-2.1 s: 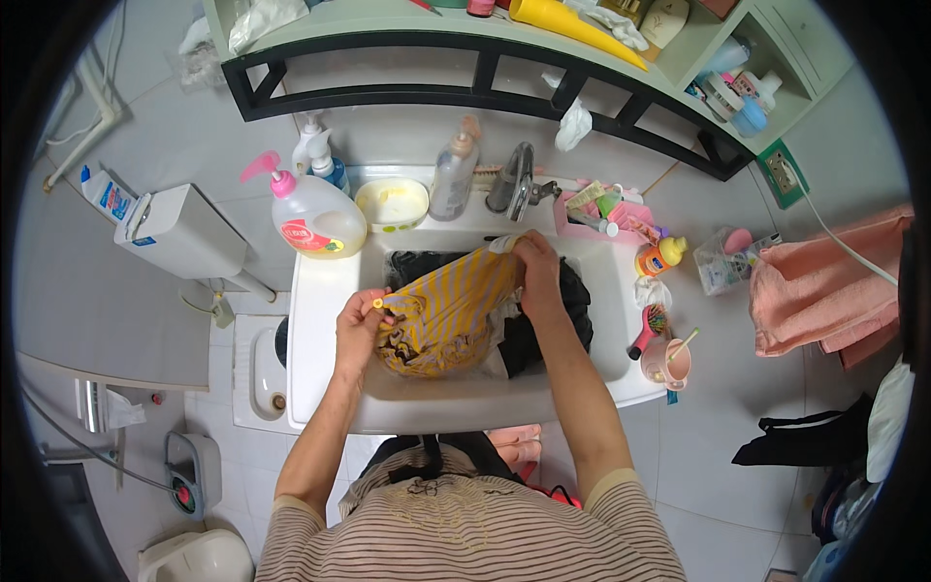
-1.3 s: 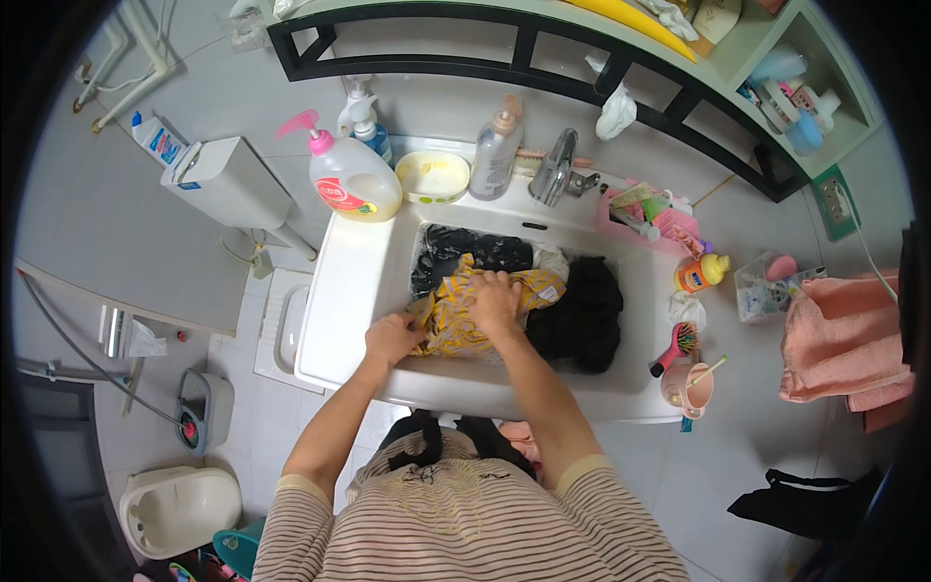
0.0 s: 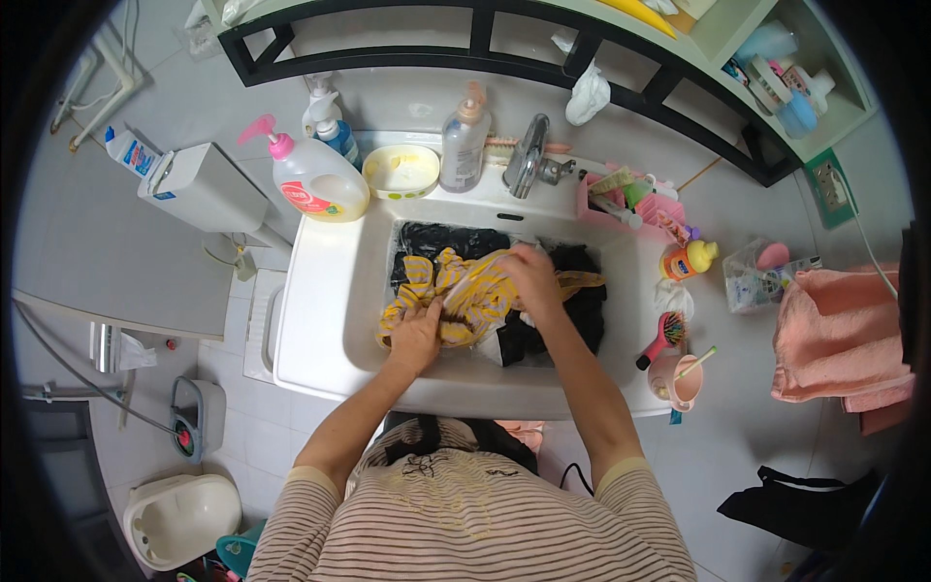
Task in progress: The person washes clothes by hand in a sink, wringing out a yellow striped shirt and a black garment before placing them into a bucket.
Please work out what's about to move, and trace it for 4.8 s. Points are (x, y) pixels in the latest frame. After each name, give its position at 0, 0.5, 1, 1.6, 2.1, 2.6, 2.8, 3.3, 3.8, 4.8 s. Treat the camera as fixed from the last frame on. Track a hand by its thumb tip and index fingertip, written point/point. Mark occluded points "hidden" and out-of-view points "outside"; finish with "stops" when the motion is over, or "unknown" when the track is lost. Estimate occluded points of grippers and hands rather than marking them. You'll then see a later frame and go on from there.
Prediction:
yellow striped shirt: (468, 295) (490, 299) (484, 310) (489, 301) (483, 311) (498, 305) (490, 304) (497, 303) (503, 306) (501, 277)
left hand: (436, 334)/(437, 300) (387, 345)/(397, 331) (442, 329)/(437, 306) (425, 284)/(435, 247) (452, 296)/(451, 291) (493, 295)/(487, 295) (473, 296)/(467, 307) (470, 307)/(461, 321) (418, 239)/(403, 265) (388, 113)/(381, 138)
right hand: (501, 261)/(500, 263) (592, 288)/(591, 288) (498, 300)/(508, 286) (551, 294)/(561, 271) (530, 304)/(527, 300) (485, 264)/(470, 282) (499, 268)/(490, 281) (489, 293)/(472, 306) (441, 327)/(454, 314) (599, 272)/(603, 253)

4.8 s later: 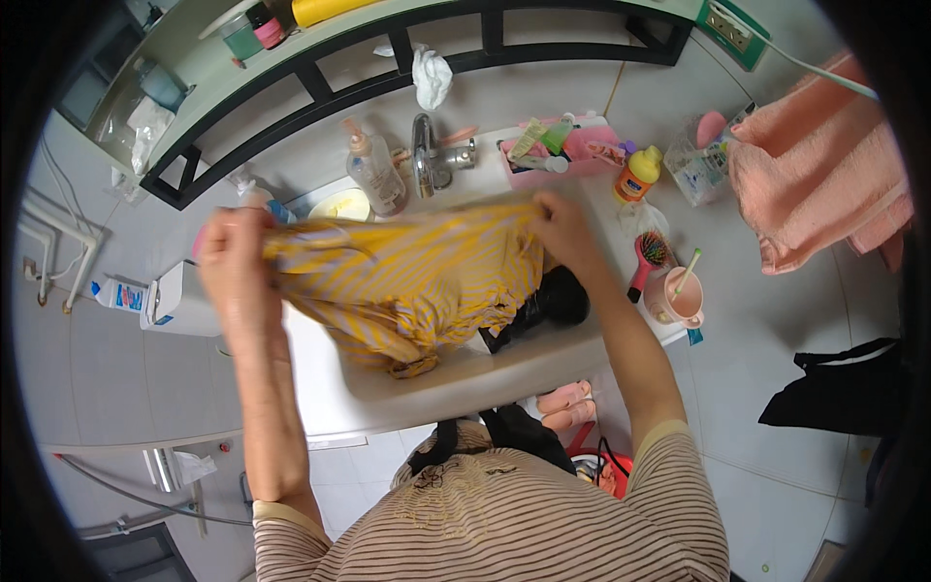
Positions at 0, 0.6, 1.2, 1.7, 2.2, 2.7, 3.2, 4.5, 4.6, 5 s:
yellow striped shirt: (419, 279) (454, 284) (465, 293) (475, 298) (486, 286) (486, 293) (471, 296) stops
left hand: (250, 202)/(255, 223) (436, 310)/(428, 278) (438, 318)/(437, 301) (448, 315)/(436, 321) (478, 296)/(468, 305) (452, 325)/(448, 314) (367, 283)/(369, 278) (441, 294)/(432, 294) (450, 315)/(440, 308) (434, 350)/(433, 326)
right hand: (533, 229)/(529, 210) (446, 244)/(436, 229) (449, 325)/(438, 289) (503, 271)/(486, 260) (488, 283)/(473, 288) (525, 231)/(522, 230) (560, 222)/(562, 217) (462, 289)/(456, 280) (469, 287)/(463, 269) (462, 319)/(447, 291)

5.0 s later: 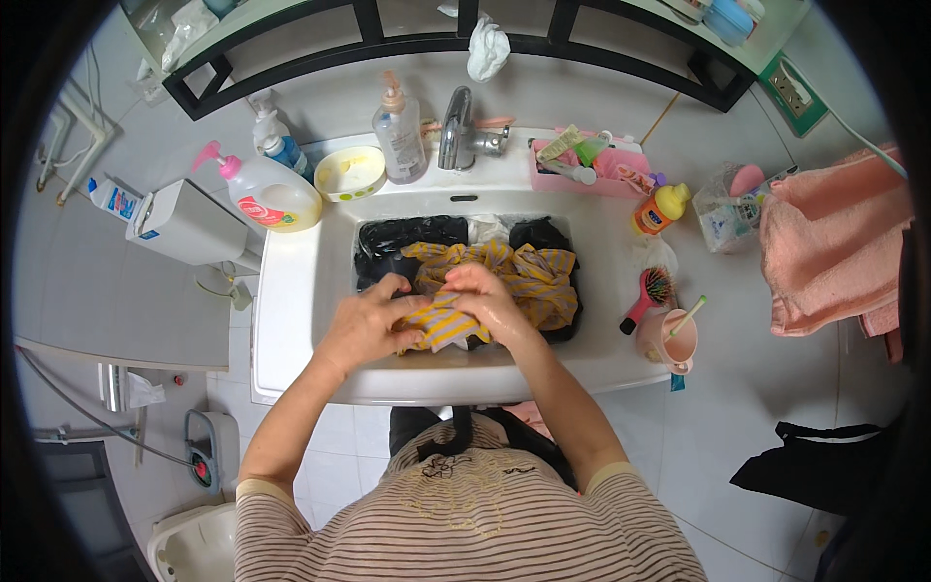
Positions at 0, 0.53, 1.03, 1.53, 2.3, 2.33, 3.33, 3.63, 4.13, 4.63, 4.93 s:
yellow striped shirt: (473, 291) (469, 294) (469, 292) (475, 293) (388, 256) (383, 256) (487, 278) (478, 281) (488, 280) (478, 290) (473, 297)
left hand: (418, 329)/(424, 303) (429, 318)/(445, 286) (447, 321)/(446, 280) (430, 306)/(432, 297) (179, 135)/(187, 122) (166, 131)/(173, 119) (450, 285)/(456, 280) (450, 290)/(444, 284) (495, 301)/(482, 301) (393, 286)/(379, 269) (406, 309)/(398, 296)
right hand: (454, 305)/(447, 273) (453, 282)/(452, 273) (455, 274)/(456, 265) (469, 272)/(470, 262) (492, 258)/(496, 250) (500, 256)/(504, 251) (506, 214)/(505, 223) (501, 237)/(495, 242) (483, 278)/(467, 285) (422, 270)/(433, 267) (415, 274)/(418, 268)

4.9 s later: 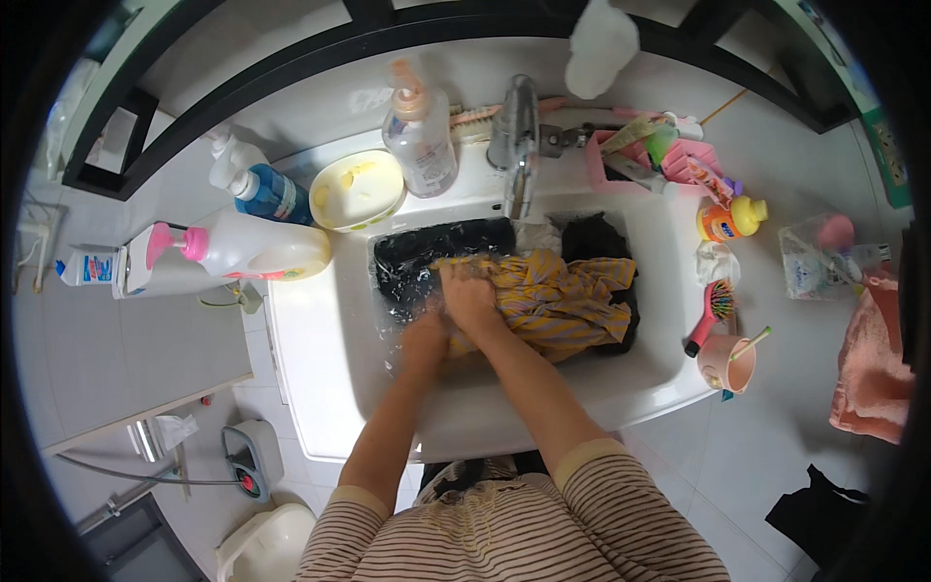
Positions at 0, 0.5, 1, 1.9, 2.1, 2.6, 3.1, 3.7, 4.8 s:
yellow striped shirt: (521, 301) (508, 301) (522, 321) (463, 319) (440, 297) (451, 292) (445, 288) (444, 288) (475, 342)
left hand: (446, 320)/(434, 305) (416, 292)/(415, 278) (545, 232)/(533, 178) (347, 302)/(347, 293) (386, 317)/(392, 309) (437, 330)/(410, 285) (471, 329)/(460, 265) (474, 337)/(448, 261) (455, 356)/(488, 332)
right hand: (454, 283)/(455, 276) (463, 275)/(470, 271) (528, 340)/(560, 210) (506, 301)/(516, 246) (440, 343)/(421, 237) (477, 292)/(478, 243) (487, 268)/(491, 265) (492, 305)/(486, 266) (521, 276)/(503, 237)

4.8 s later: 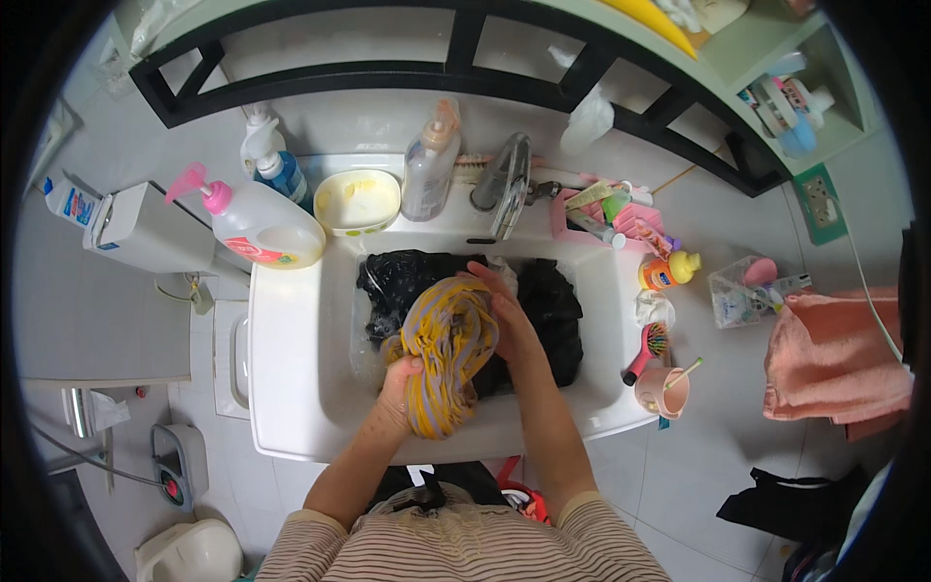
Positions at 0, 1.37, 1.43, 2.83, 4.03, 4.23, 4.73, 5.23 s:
yellow striped shirt: (444, 349) (436, 369) (436, 372) (407, 333) (465, 355) (468, 341) (448, 334) (459, 340)
left hand: (424, 360)/(453, 345) (478, 374)/(482, 350) (480, 373)/(482, 348) (414, 381)/(426, 324) (466, 423)/(465, 419) (512, 442)/(515, 437) (545, 393)/(551, 383) (514, 428)/(527, 417)
right hand: (493, 293)/(477, 263) (445, 326)/(429, 316) (441, 326)/(427, 320) (505, 348)/(431, 317) (463, 315)/(440, 296) (454, 331)/(435, 325) (434, 354)/(435, 331) (434, 340)/(427, 321)

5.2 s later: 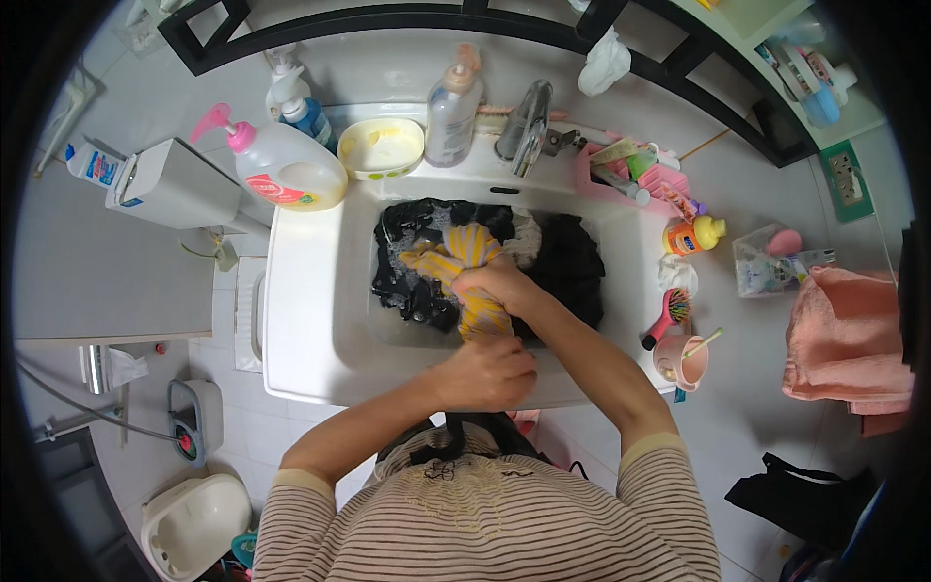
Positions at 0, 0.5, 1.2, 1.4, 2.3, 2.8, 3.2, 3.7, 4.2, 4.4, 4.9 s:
yellow striped shirt: (473, 284) (449, 348) (411, 344) (419, 346) (405, 349) (420, 340) (387, 342) (405, 332) (431, 325) (420, 311) (426, 341)
left hand: (524, 378)/(538, 367) (407, 295)/(446, 289) (387, 323)/(439, 325) (407, 331)/(434, 320) (382, 346)/(434, 338) (454, 340)/(453, 317) (390, 285)/(405, 281) (392, 314)/(422, 313) (449, 322)/(448, 286) (427, 302)/(439, 284) (444, 314)/(463, 301)
right hand: (448, 283)/(442, 265) (407, 281)/(435, 290) (454, 262)/(437, 250) (427, 293)/(436, 277) (425, 301)/(416, 289) (414, 303)/(429, 283) (391, 322)/(409, 293) (438, 286)/(442, 266) (451, 268)/(442, 257) (454, 283)/(454, 240) (453, 271)/(442, 258)

